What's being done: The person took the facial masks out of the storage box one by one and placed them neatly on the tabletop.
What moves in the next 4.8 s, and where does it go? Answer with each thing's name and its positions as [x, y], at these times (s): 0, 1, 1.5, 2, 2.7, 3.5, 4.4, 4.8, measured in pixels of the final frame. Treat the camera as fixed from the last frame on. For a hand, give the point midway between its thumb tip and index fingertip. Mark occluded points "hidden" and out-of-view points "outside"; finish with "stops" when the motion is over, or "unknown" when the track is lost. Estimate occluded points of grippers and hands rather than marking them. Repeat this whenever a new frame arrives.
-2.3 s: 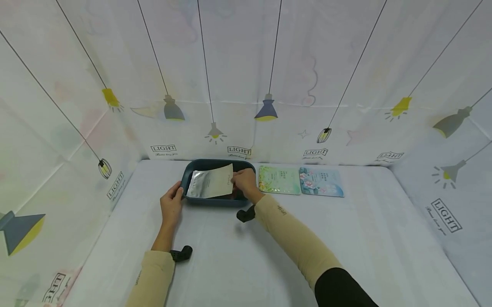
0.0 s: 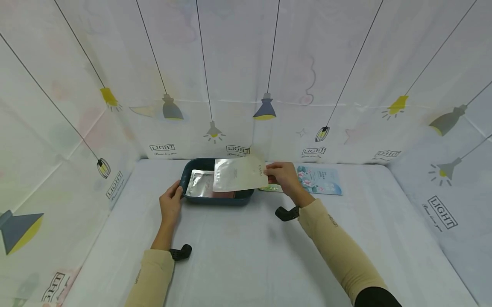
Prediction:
beige and silver facial mask packet: [241, 173] [276, 189] [283, 201] [281, 209] [283, 210] [288, 208] stops
right hand: [270, 169] [307, 187] [311, 199] [309, 206] [313, 210] [300, 194] [281, 179] [270, 171]

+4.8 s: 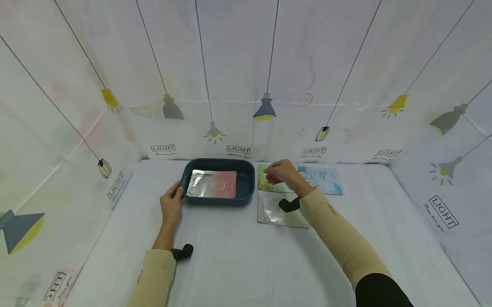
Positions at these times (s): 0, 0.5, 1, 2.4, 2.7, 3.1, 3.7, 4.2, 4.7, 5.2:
pink and silver facial mask packet: [212, 184] [212, 184] [212, 184] [212, 184] [211, 183] [210, 183] [210, 181] [214, 179] [219, 175] [227, 172]
right hand: [270, 171] [255, 168] [243, 173] [237, 183] [237, 182] [235, 182] [237, 176] [241, 174] [247, 170] [255, 167]

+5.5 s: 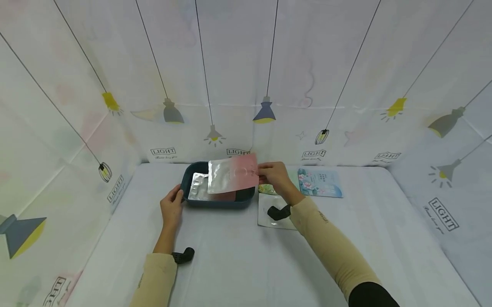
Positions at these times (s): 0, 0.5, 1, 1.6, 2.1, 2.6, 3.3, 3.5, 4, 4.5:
pink and silver facial mask packet: [234, 174] [242, 171] [260, 176] [276, 181] [290, 185] [300, 189] [320, 198] [324, 202] [332, 208] [335, 213]
right hand: [261, 169] [273, 168] [292, 171] [309, 176] [321, 180] [332, 185] [348, 194] [352, 198] [358, 207] [365, 212]

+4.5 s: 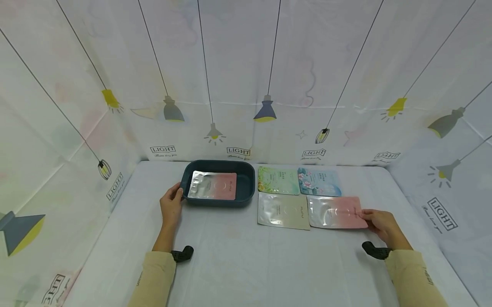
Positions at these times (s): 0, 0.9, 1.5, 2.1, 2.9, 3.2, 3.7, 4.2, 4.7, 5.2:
right hand: [364, 211] [361, 210] [331, 190] [297, 174] [263, 166] [249, 171] [238, 183] [238, 184] [234, 181] [239, 175]

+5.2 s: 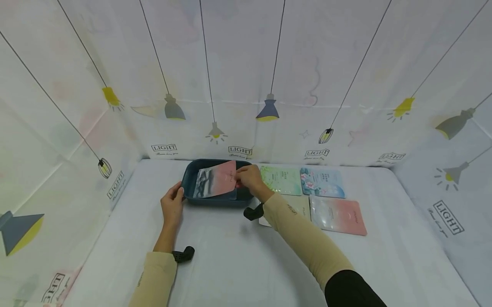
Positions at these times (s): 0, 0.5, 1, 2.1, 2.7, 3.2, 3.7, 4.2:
pink and silver facial mask packet: [215, 180] [223, 174] [240, 171] [268, 175] [277, 183] [282, 196] [286, 212] [286, 225]
right hand: [241, 175] [249, 169] [267, 167] [299, 174] [308, 182] [313, 192] [314, 206] [314, 218]

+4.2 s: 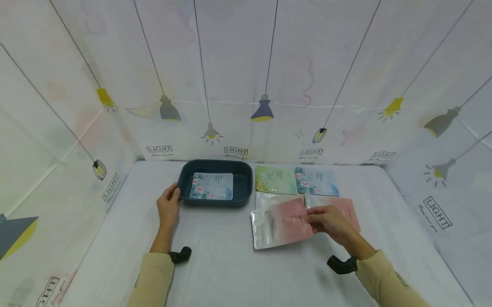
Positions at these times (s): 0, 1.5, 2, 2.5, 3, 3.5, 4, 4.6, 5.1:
pink and silver facial mask packet: [281, 223] [286, 247] stops
right hand: [309, 216] [314, 246] [325, 209] [310, 198] [295, 183] [275, 175] [255, 173] [237, 183] [233, 185]

